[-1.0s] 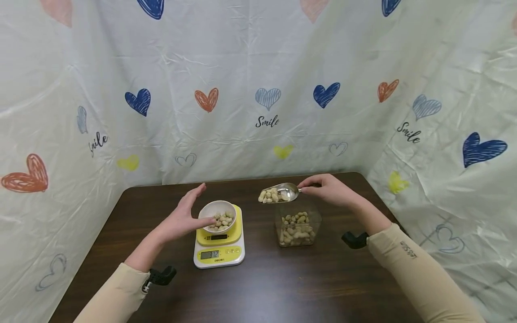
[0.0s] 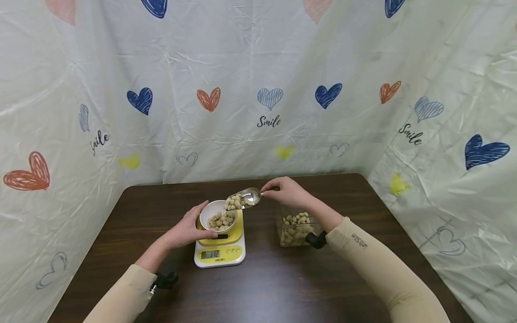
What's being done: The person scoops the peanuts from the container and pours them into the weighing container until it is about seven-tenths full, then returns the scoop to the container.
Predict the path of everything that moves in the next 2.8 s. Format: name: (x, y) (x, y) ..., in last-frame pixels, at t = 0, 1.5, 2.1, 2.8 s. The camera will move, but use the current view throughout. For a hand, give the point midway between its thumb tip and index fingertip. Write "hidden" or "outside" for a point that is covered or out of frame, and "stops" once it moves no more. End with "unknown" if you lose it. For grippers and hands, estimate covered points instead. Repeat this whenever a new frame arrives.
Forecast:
metal scoop: (247, 198) (250, 195) (271, 187) (302, 191)
right hand: (268, 193) (271, 188) (295, 182) (326, 184)

